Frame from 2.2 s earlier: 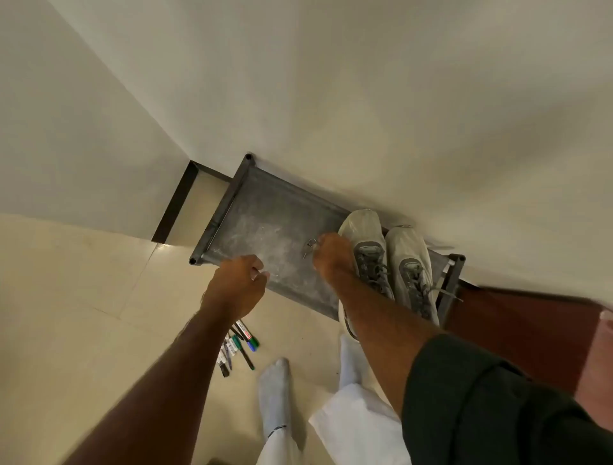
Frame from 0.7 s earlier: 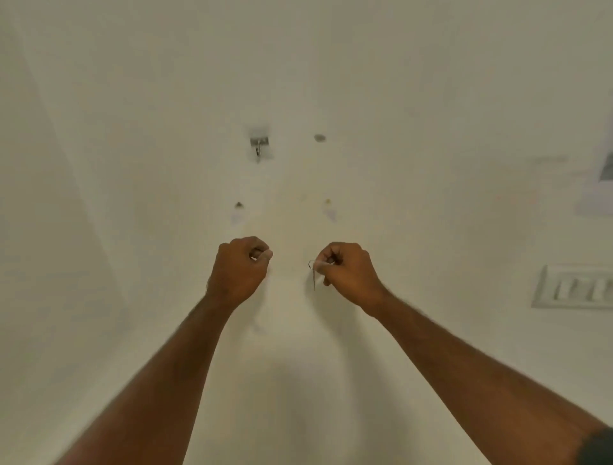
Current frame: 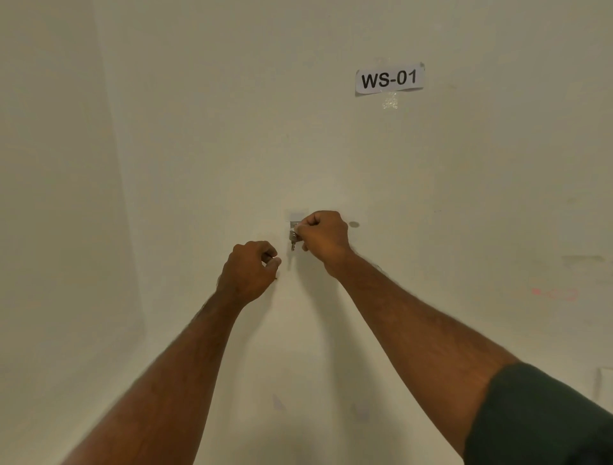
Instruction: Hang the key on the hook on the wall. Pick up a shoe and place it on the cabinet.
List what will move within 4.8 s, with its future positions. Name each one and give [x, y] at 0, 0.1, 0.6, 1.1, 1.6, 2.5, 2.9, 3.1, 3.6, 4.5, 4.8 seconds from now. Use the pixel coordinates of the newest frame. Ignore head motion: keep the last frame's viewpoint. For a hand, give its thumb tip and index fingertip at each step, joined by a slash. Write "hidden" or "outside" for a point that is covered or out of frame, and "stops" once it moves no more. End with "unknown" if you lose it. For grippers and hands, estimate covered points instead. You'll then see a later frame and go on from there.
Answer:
left hand: [278, 260]/[276, 257] [277, 258]/[276, 253] [272, 266]/[273, 262] [291, 291]/[290, 292] [367, 438]/[367, 444] outside outside outside outside outside outside
right hand: [303, 234]/[298, 233] [303, 232]/[297, 232] [305, 240]/[301, 245] [328, 275]/[324, 279] [414, 452]/[411, 458] outside outside outside unknown

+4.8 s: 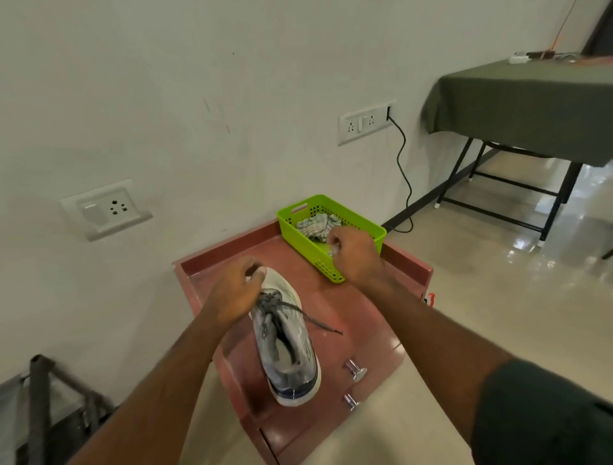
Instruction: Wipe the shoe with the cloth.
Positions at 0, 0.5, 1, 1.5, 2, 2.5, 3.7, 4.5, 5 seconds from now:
grey sneaker with white sole: [284, 337] [284, 337] [284, 337] [278, 334] [275, 328] [280, 322] [293, 322] [287, 334] [286, 335]
grey and white striped cloth: [332, 253] [323, 245] [312, 236] [365, 335] [339, 316] [275, 357] [284, 393] [309, 336] [313, 337]
left hand: [262, 272]/[267, 272] [278, 257]/[279, 262] [261, 273]/[269, 270] [308, 403]/[288, 361] [259, 361]/[257, 363] [252, 375]/[251, 378] [251, 366]/[249, 372] stops
right hand: [338, 250]/[329, 248] [332, 250]/[327, 250] [325, 236]/[324, 220] [364, 325]/[360, 315] [343, 319]/[351, 301] [290, 388]/[265, 373] [302, 373]/[280, 353] [339, 349]/[325, 315] [328, 362]/[317, 318]

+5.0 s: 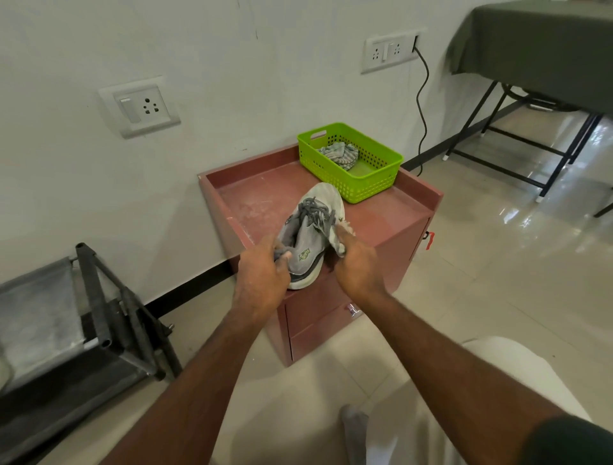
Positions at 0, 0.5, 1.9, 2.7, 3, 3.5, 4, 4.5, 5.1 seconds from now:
grey sneaker with white sole: [309, 235] [312, 221] [313, 226] [309, 212] [319, 215] [309, 226] [314, 219] [313, 231] [315, 230]
grey and white striped cloth: [336, 233] [310, 249] [323, 239] [337, 250] [342, 247] [348, 254] [309, 226] [333, 211] [364, 195]
left hand: [286, 250]/[284, 254] [286, 243]/[284, 246] [287, 239]/[284, 243] [323, 270]/[299, 224] [310, 254]/[301, 218] [302, 273]/[289, 220] [304, 268]/[298, 239] [302, 276]/[294, 219] [299, 274]/[293, 218]
right hand: [347, 257]/[339, 221] [324, 273]/[304, 232] [325, 261]/[309, 235] [313, 244]/[322, 241] [315, 257]/[318, 245] [352, 235]/[354, 239] [320, 246]/[297, 228] [332, 226]/[322, 205] [363, 217]/[357, 192]

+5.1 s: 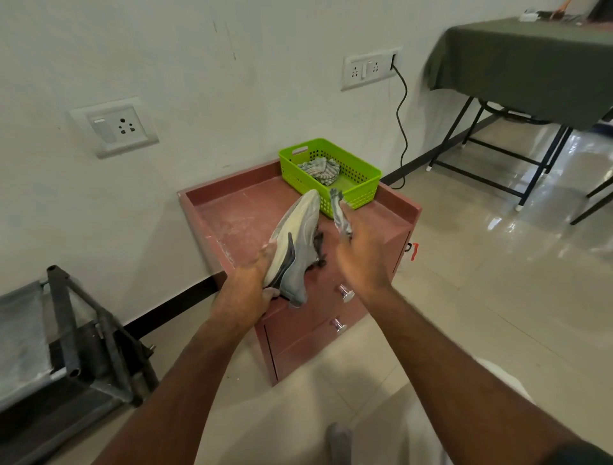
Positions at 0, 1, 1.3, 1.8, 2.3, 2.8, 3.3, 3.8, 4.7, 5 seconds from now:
grey sneaker with white sole: [295, 247] [294, 241] [290, 249] [295, 245] [293, 244] [296, 233] [294, 235] [290, 246] [272, 230] [267, 229]
grey and white striped cloth: [340, 213] [303, 274] [299, 226] [338, 205] [313, 245] [294, 258] [298, 240] [295, 234] [292, 229] [342, 217]
left hand: [278, 293]/[271, 236] [278, 291]/[271, 239] [281, 290]/[268, 238] [282, 287]/[273, 236] [284, 284]/[274, 236] [278, 259]/[273, 237] [275, 259]/[268, 234] [282, 282]/[273, 238] [287, 270]/[274, 228] [297, 272]/[293, 243]
right hand: [340, 235]/[334, 210] [311, 269]/[297, 271] [304, 250]/[283, 227] [335, 216]/[326, 198] [315, 245]/[304, 226] [302, 271]/[282, 256] [306, 258]/[289, 246] [302, 260]/[281, 240] [298, 253]/[289, 212] [332, 221]/[337, 210]

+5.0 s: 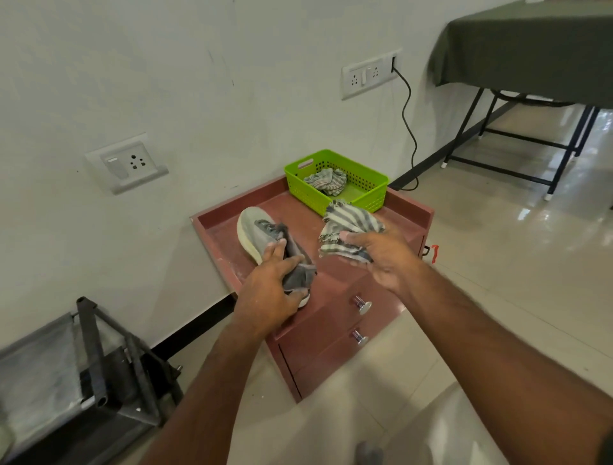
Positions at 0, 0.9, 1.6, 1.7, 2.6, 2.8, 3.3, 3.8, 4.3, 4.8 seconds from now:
grey sneaker with white sole: [273, 249] [273, 252] [255, 253] [248, 251] [243, 255] [245, 258] [253, 273] [269, 260] [269, 254] [292, 270]
grey and white striped cloth: [348, 231] [356, 220] [282, 315] [288, 288] [271, 270] [280, 271] [267, 264] [309, 265] [301, 273] [332, 238]
left hand: [306, 290]/[301, 260] [304, 238]/[301, 243] [244, 241]/[243, 267] [238, 240]/[232, 267] [246, 248]/[242, 276] [247, 253]/[243, 281] [236, 273]/[246, 258] [262, 262]/[247, 255] [272, 276]/[258, 236] [285, 292]/[283, 253]
right hand: [337, 236]/[343, 224] [357, 228]/[352, 216] [294, 319]/[273, 313] [305, 274]/[291, 268] [302, 274]/[284, 252] [295, 281]/[274, 263] [278, 280]/[255, 265] [293, 289]/[294, 269] [281, 277]/[283, 269] [337, 235]/[329, 225]

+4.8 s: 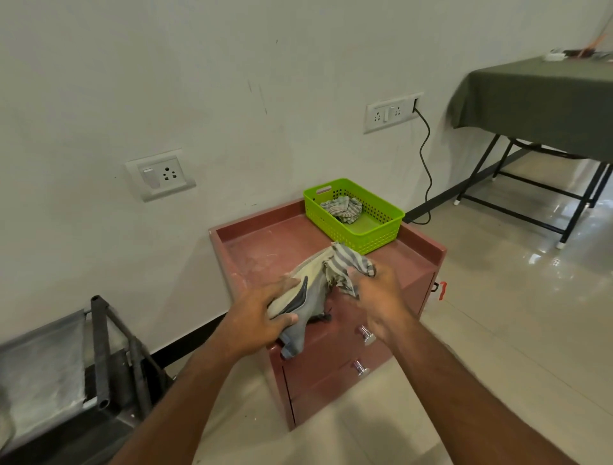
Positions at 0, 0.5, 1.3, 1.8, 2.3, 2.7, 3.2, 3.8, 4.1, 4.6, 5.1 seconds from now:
grey sneaker with white sole: [305, 293] [311, 299] [312, 297] [317, 285] [315, 291] [307, 285] [311, 286] [306, 282] stops
grey and white striped cloth: [347, 267] [352, 255] [356, 253] [301, 289] [377, 244] [326, 273] [365, 245] [376, 238] [350, 244] [326, 273] [330, 266]
left hand: [296, 315]/[298, 277] [296, 317]/[298, 278] [297, 316]/[299, 285] [294, 313]/[298, 298] [296, 311]/[299, 283] [289, 301]/[289, 277] [292, 304]/[293, 280] [285, 296]/[286, 274] stops
right hand: [352, 265]/[345, 253] [346, 276]/[340, 248] [352, 269]/[350, 247] [329, 307]/[297, 285] [379, 254]/[381, 236] [327, 290]/[316, 276] [357, 258]/[363, 237] [379, 240]/[379, 235] [356, 267]/[350, 238] [349, 291]/[320, 275] [340, 283]/[316, 266]

